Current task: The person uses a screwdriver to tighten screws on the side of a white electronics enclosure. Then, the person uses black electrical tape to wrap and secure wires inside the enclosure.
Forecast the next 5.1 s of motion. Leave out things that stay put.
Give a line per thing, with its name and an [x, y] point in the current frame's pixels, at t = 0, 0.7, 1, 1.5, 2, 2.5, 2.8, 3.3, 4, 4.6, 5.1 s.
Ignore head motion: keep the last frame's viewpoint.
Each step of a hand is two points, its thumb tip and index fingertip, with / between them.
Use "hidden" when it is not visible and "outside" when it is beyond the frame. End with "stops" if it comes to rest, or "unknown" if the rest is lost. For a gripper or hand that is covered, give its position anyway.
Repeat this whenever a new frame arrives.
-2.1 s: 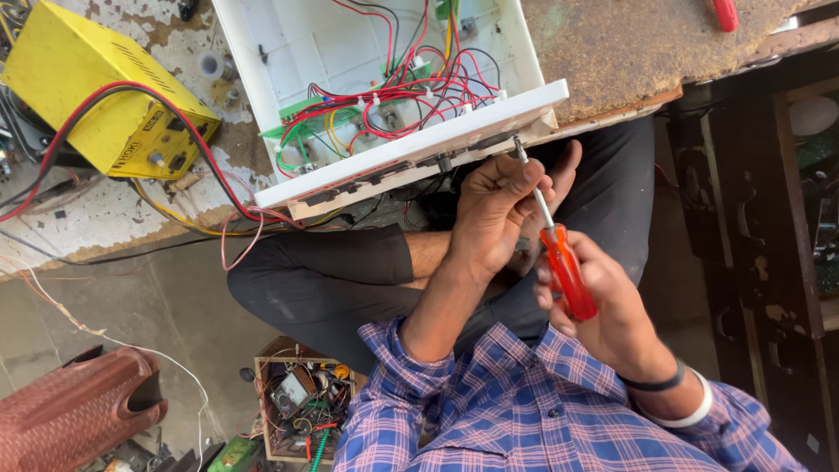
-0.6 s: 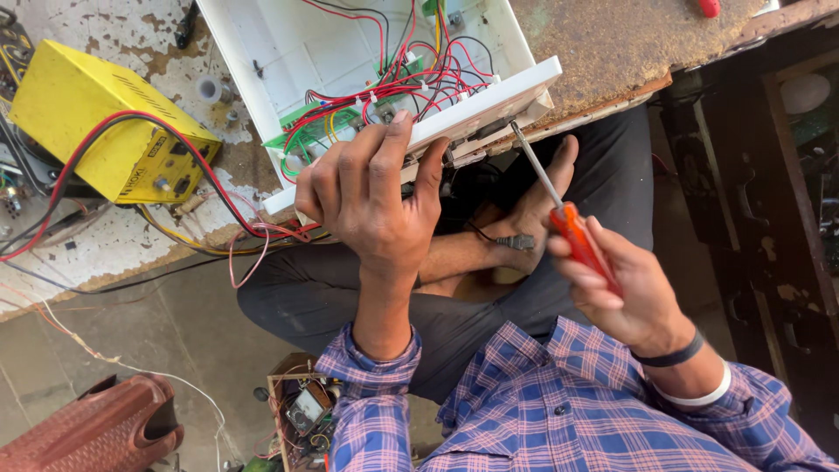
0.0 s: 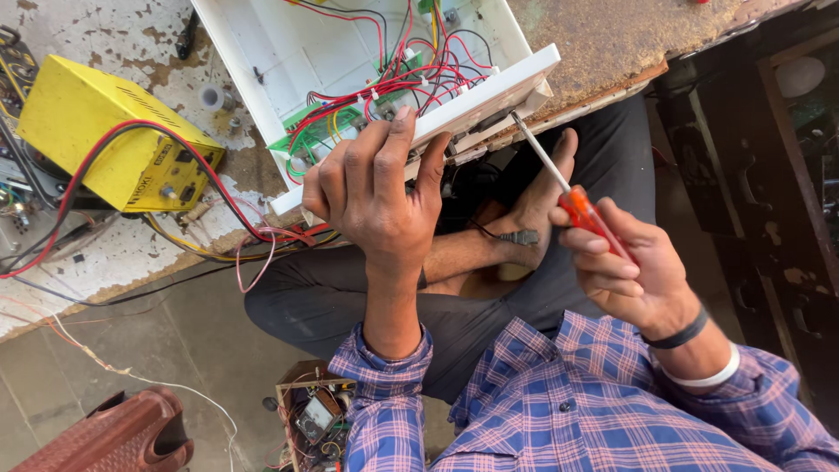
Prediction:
red-handled screwdriver: [577, 206] [568, 203] [560, 209] [552, 210] [548, 212] [580, 262] [657, 8] outside [551, 227] stops
white electronics enclosure: [374, 52] [368, 49] [367, 51] [357, 53] [359, 55] [356, 44] [363, 36] [346, 6] [359, 76] stops
left hand: [448, 130]/[406, 115] [444, 132]/[402, 115] [442, 133]/[401, 115] [475, 153]/[391, 125] [464, 135]/[393, 126] [471, 139]/[398, 127] [476, 137]/[403, 122] [475, 128]/[405, 114] [518, 251]/[518, 231] [507, 241]/[518, 234] [480, 209]/[482, 204]
right hand: [606, 199]/[554, 216] [598, 196]/[549, 224] [588, 211]/[537, 211] [568, 223]/[546, 211] [571, 213]/[533, 211] [612, 245]/[590, 261] [624, 31]/[647, 33] [585, 5]/outside [520, 249]/[518, 245] [526, 252]/[535, 242] [545, 237]/[533, 232]

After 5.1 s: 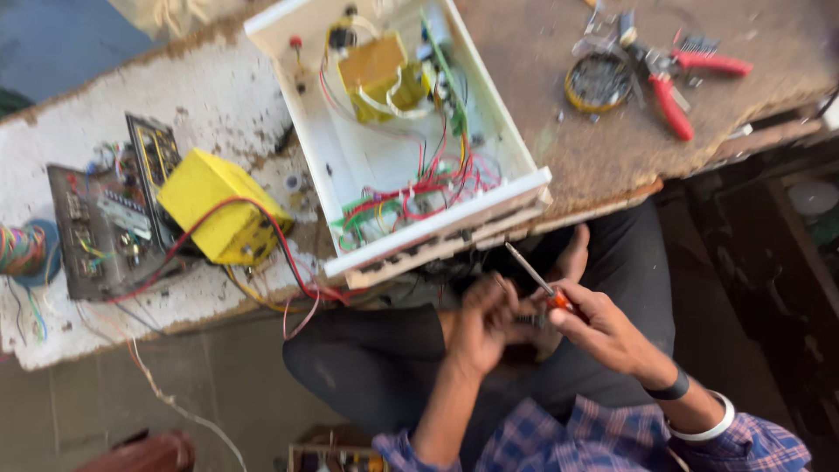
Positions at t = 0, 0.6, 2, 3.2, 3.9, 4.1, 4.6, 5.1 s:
red-handled screwdriver: [556, 299] [530, 318] [535, 318] [534, 303] [536, 276] [542, 294] [533, 297] [531, 293]
white electronics enclosure: [393, 125] [393, 125] [393, 125] [393, 125] [415, 161] [417, 165] [418, 171] [411, 170]
left hand: [497, 287]/[499, 283] [470, 279]/[476, 272] [500, 275]/[522, 267] [511, 258]/[505, 260] [472, 220]/[453, 194] [474, 217]/[454, 196] [471, 217]/[456, 196] [468, 220]/[452, 196]
right hand: [550, 312]/[541, 308] [533, 327]/[529, 309] [550, 299]/[521, 320] [549, 322]/[534, 309] [548, 298]/[535, 279] [542, 312]/[544, 280] [532, 318]/[537, 286] [542, 303]/[531, 299]

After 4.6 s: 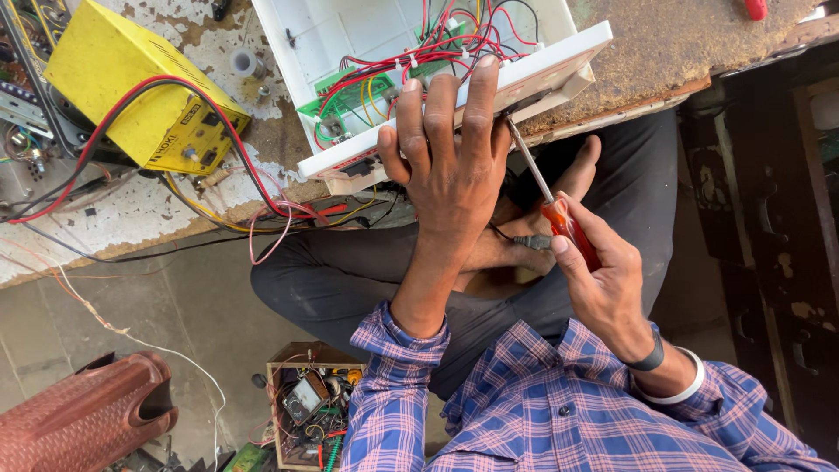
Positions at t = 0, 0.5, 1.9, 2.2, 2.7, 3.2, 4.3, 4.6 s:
red-handled screwdriver: [556, 212] [555, 208] [575, 210] [560, 220] [562, 213] [567, 213] [551, 224] [550, 219]
white electronics enclosure: [417, 34] [408, 32] outside outside outside outside outside outside
left hand: [494, 104]/[487, 67] [488, 109]/[480, 67] [493, 93]/[499, 56] [501, 86]/[509, 45] [498, 87]/[502, 48] [505, 101]/[502, 55] [499, 101]/[495, 58] [497, 99]/[489, 59]
right hand: [554, 238]/[562, 200] [572, 221]/[552, 215] [574, 227]/[578, 201] [555, 241]/[551, 220] [569, 225]/[590, 202] [560, 243]/[579, 212] [552, 245]/[553, 208] [566, 223]/[536, 208]

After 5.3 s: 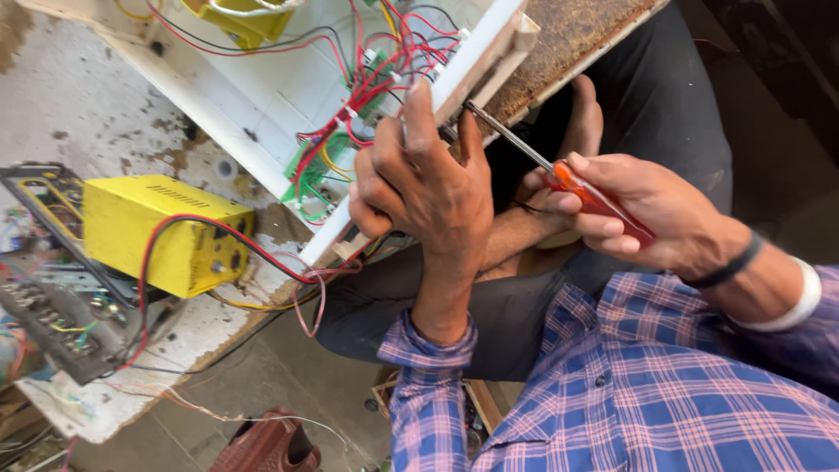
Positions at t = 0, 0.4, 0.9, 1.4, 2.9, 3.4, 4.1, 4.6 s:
white electronics enclosure: [308, 72] [356, 61] [402, 158] [402, 158] [403, 150] [397, 159] [400, 165] [372, 154]
black power cord with plug: [572, 207] [572, 207] [572, 207] [601, 181] [475, 160] stops
left hand: [459, 112]/[421, 92] [477, 121]/[437, 111] [567, 239]/[542, 203] [594, 203]/[574, 193] [429, 263]/[366, 288] [433, 232]/[373, 249] [425, 242]/[380, 248] [387, 271]/[371, 272]
right hand: [572, 157]/[535, 185] [802, 22]/[790, 9] [668, 88]/[676, 69] [599, 189]/[584, 173] [541, 162]/[528, 44] [531, 169]/[519, 50] [544, 144]/[532, 56] [651, 138]/[643, 129]

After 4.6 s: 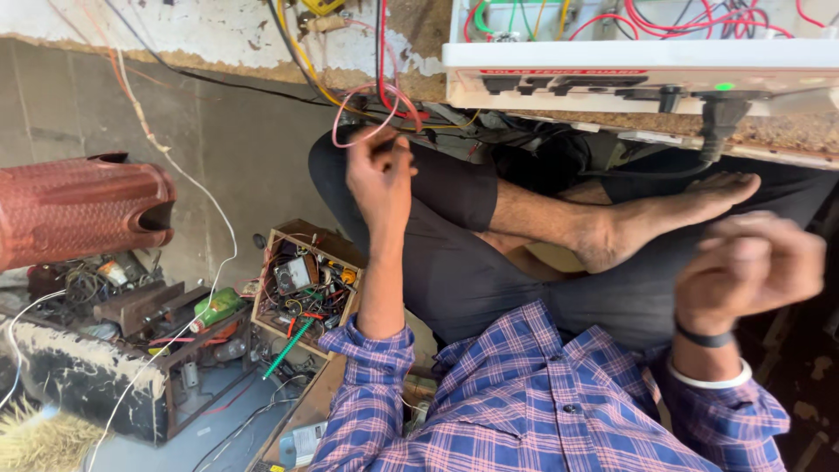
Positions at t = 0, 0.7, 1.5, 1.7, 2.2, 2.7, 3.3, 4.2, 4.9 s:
thin black cable with connector: hidden [411, 223] [519, 198] [511, 212] [504, 211] [491, 214] [498, 211] [496, 209] [456, 230]
left hand: [404, 139]/[385, 126] [317, 170]/[340, 180] [353, 159]/[371, 171] [366, 164]/[381, 172] [395, 197]/[431, 216] [514, 223]/[497, 232] [505, 223]/[492, 232] [505, 222]/[496, 222] [517, 219]/[498, 227]
right hand: [748, 239]/[740, 226] [435, 257]/[423, 217] [664, 179]/[632, 176] [591, 169]/[573, 177] [596, 142]/[575, 156] [639, 179]/[619, 177] [601, 167]/[584, 167] [597, 150]/[575, 160] [544, 248]/[540, 257]

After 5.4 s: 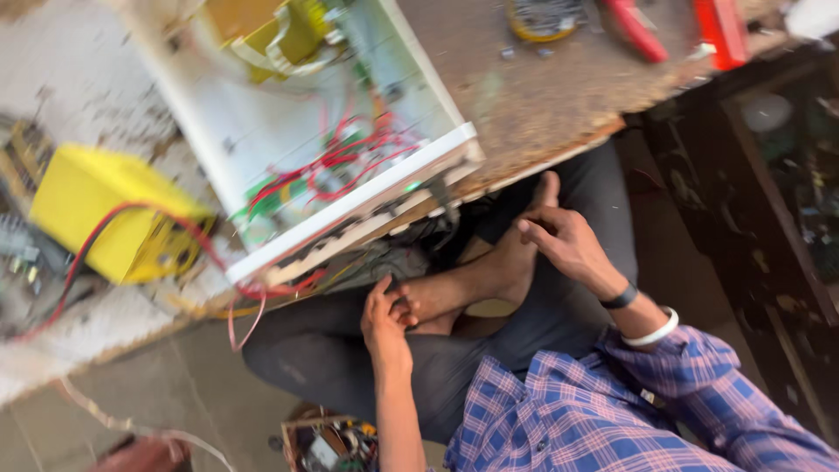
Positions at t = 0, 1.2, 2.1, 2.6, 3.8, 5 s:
wooden tool drawer: hidden [732, 46] [700, 113] [736, 168] [608, 197] [608, 197]
small dark tape roll: hidden hidden hidden hidden [492, 308] [470, 309]
left hand: [375, 293]/[390, 279] [311, 366]/[246, 352] [580, 325]/[553, 285] [707, 230]/[706, 223] [496, 315]/[488, 311] [469, 330]/[463, 318]
right hand: [523, 224]/[522, 222] [586, 177]/[581, 158] [708, 172]/[691, 176] [768, 262]/[739, 256] unknown

